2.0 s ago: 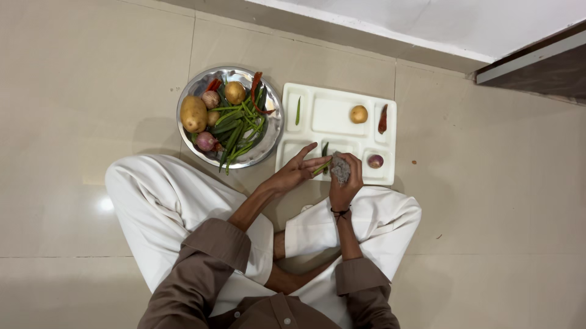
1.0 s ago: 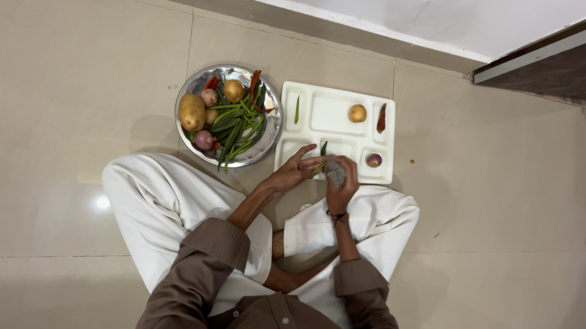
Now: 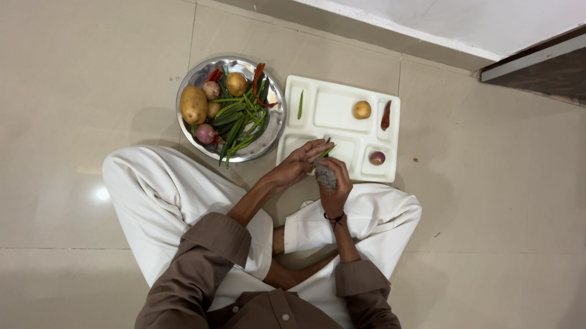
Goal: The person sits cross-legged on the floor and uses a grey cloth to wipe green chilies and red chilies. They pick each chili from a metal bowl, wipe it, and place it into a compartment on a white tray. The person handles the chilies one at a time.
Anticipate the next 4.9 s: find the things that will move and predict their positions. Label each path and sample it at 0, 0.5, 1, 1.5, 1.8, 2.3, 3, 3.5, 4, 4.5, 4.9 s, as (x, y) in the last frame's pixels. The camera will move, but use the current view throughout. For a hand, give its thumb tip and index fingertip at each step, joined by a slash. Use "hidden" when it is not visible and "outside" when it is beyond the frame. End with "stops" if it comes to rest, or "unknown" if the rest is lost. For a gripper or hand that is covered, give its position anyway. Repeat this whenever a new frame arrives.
grey cloth: (326, 176) (324, 178) (341, 167) (346, 169) (343, 168) (352, 169) (336, 170) (334, 174) (335, 179) stops
thin green chili: (325, 154) (325, 156) (322, 163) (325, 157) (321, 164) (326, 151) (322, 158) (317, 167) (321, 163) (300, 108) (298, 98)
left hand: (307, 174)/(325, 140) (307, 176)/(330, 144) (310, 176)/(329, 147) (311, 169)/(327, 140) (312, 176)/(332, 142) (311, 158)/(319, 152) (311, 163)/(321, 157) (310, 170)/(319, 162) (303, 165)/(314, 161) (299, 121)/(299, 106) (271, 144)/(277, 134)
right hand: (317, 174)/(323, 161) (315, 176)/(320, 162) (334, 166)/(343, 151) (338, 161)/(345, 156) (336, 161)/(338, 156) (345, 160)/(350, 157) (331, 172)/(335, 154) (328, 170)/(335, 158) (331, 177)/(337, 165) (329, 177)/(337, 170) (328, 176)/(333, 168)

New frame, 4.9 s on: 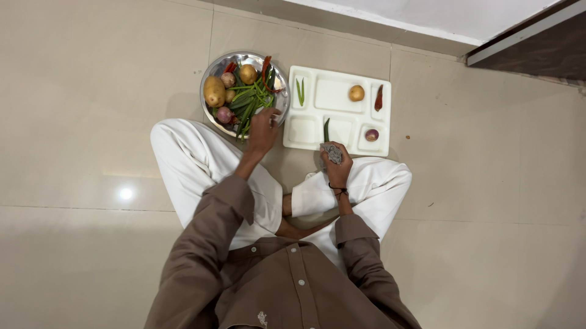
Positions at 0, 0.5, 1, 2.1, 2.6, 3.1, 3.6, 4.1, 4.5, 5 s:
grey cloth: (332, 154) (300, 113) (270, 85) (290, 117) (231, 89) (238, 83) (272, 103) (277, 108) (275, 111) (276, 116)
small round potato: (230, 95) hidden hidden hidden (223, 87) (230, 81) (262, 101) (268, 104) stops
large oval potato: (214, 91) (214, 91) (214, 91) (217, 73) (216, 73) (209, 68) (207, 76) stops
left hand: (273, 123)/(278, 114) (245, 88)/(244, 77) (241, 78)/(239, 51) (223, 87)/(224, 53) (216, 86)/(212, 58) (221, 82)/(200, 52) (246, 111)/(242, 87) (251, 101)/(246, 77) (252, 92)/(247, 65) (260, 93)/(266, 69)
right hand: (324, 152)/(328, 144) (288, 111)/(289, 110) (260, 88)/(264, 83) (278, 108)/(279, 104) (221, 92)/(229, 84) (224, 89)/(234, 75) (263, 111)/(260, 90) (267, 115)/(266, 93) (267, 113)/(267, 92) (266, 119)/(272, 96)

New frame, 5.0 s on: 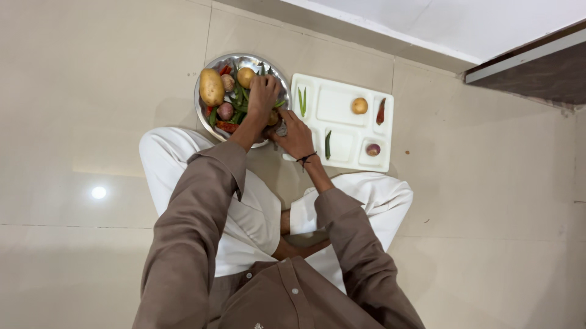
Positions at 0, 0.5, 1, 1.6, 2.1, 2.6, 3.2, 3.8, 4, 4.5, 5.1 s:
grey cloth: (282, 131) (286, 126) (287, 125) (283, 126) (287, 131) (292, 137) (295, 140) (298, 132) (288, 116) (330, 167) (334, 167)
red chili with orange end: (227, 126) (227, 126) (227, 126) (227, 126) (227, 126) (227, 126) (227, 126) (225, 112) (224, 107) (289, 129) (319, 147)
small round potato: (273, 118) (279, 118) (279, 119) (276, 118) (276, 122) (282, 122) (285, 123) (293, 112) (278, 101) (272, 96) (272, 96)
left hand: (263, 104)/(271, 80) (264, 115)/(267, 99) (245, 97)/(257, 95) (243, 147)/(240, 133) (258, 132)/(246, 113) (252, 112)/(249, 110) (249, 116)/(250, 112) (262, 118)/(258, 113) (249, 100)/(240, 103) (288, 134)/(290, 131) (313, 161)/(321, 157)
right hand: (271, 134)/(278, 110) (274, 128)/(279, 110) (275, 129)/(280, 113) (271, 127)/(277, 113) (272, 130)/(279, 118) (276, 129)/(282, 119) (280, 130)/(285, 118) (286, 118)/(296, 107) (273, 108)/(283, 96) (341, 155)/(330, 154) (325, 161)/(331, 152)

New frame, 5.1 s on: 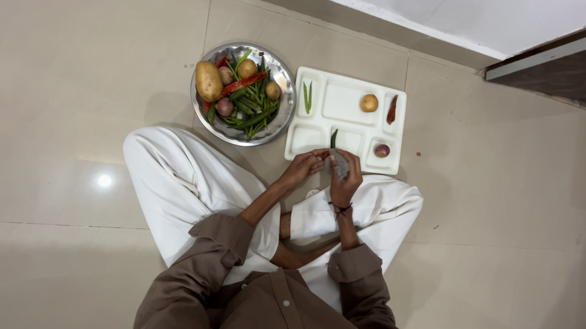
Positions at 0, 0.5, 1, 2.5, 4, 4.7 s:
grey cloth: (340, 165) (326, 169) (341, 164) (335, 164) (356, 164) (339, 172)
red chili with orange end: (322, 154) (332, 152) (324, 156) (331, 146) (330, 150) (339, 155)
right hand: (331, 159)/(337, 150) (331, 168)/(332, 154) (339, 165)/(341, 151) (335, 168)/(336, 151) (358, 156)/(357, 151) (335, 161)/(335, 155)

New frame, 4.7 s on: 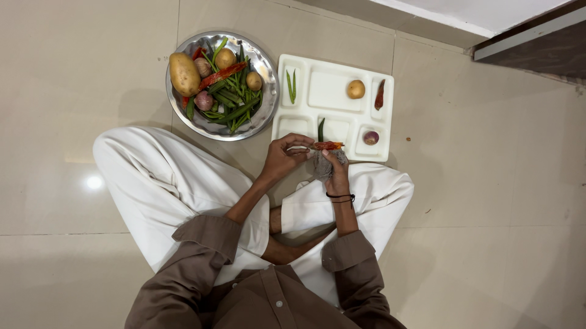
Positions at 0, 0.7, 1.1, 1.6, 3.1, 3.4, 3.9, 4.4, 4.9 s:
grey cloth: (328, 163) (342, 156) (326, 158) (316, 163) (314, 165) (318, 164) (320, 166) (319, 167) (324, 164)
red chili with orange end: (327, 145) (318, 143) (312, 147) (321, 142) (318, 147) (318, 147) (308, 156) (318, 148) (314, 151)
right hand: (324, 151)/(323, 145) (330, 149)/(340, 143) (319, 156)/(321, 142) (318, 159)/(315, 146) (312, 165)/(312, 151) (316, 164)/(314, 150) (319, 164)/(320, 150) (315, 167)/(319, 154) (319, 161)/(324, 149)

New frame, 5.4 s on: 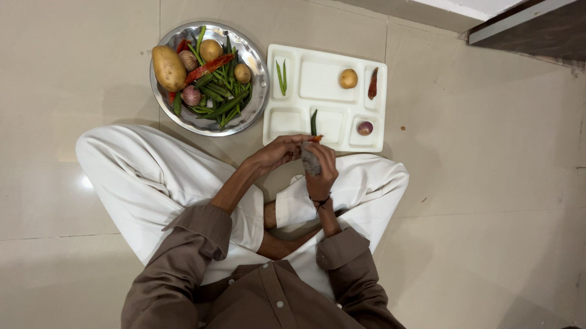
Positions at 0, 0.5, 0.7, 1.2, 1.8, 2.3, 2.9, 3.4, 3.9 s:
grey cloth: (310, 160) (325, 151) (314, 160) hidden hidden hidden hidden (308, 161) (325, 150)
red chili with orange end: (313, 140) (307, 142) (315, 140) (309, 133) (309, 132) (307, 130) (308, 127) (314, 139) (309, 146)
left hand: (298, 150)/(314, 139) (295, 150)/(313, 137) (296, 151)/(315, 140) (296, 144)/(311, 129) (297, 143)/(310, 130) (296, 142)/(309, 128) (296, 140)/(309, 126) (298, 152)/(318, 141) (298, 153)/(314, 145)
right hand: (308, 157)/(311, 145) (316, 150)/(322, 136) (309, 154)/(314, 142) (397, 317)/(410, 324) outside unknown

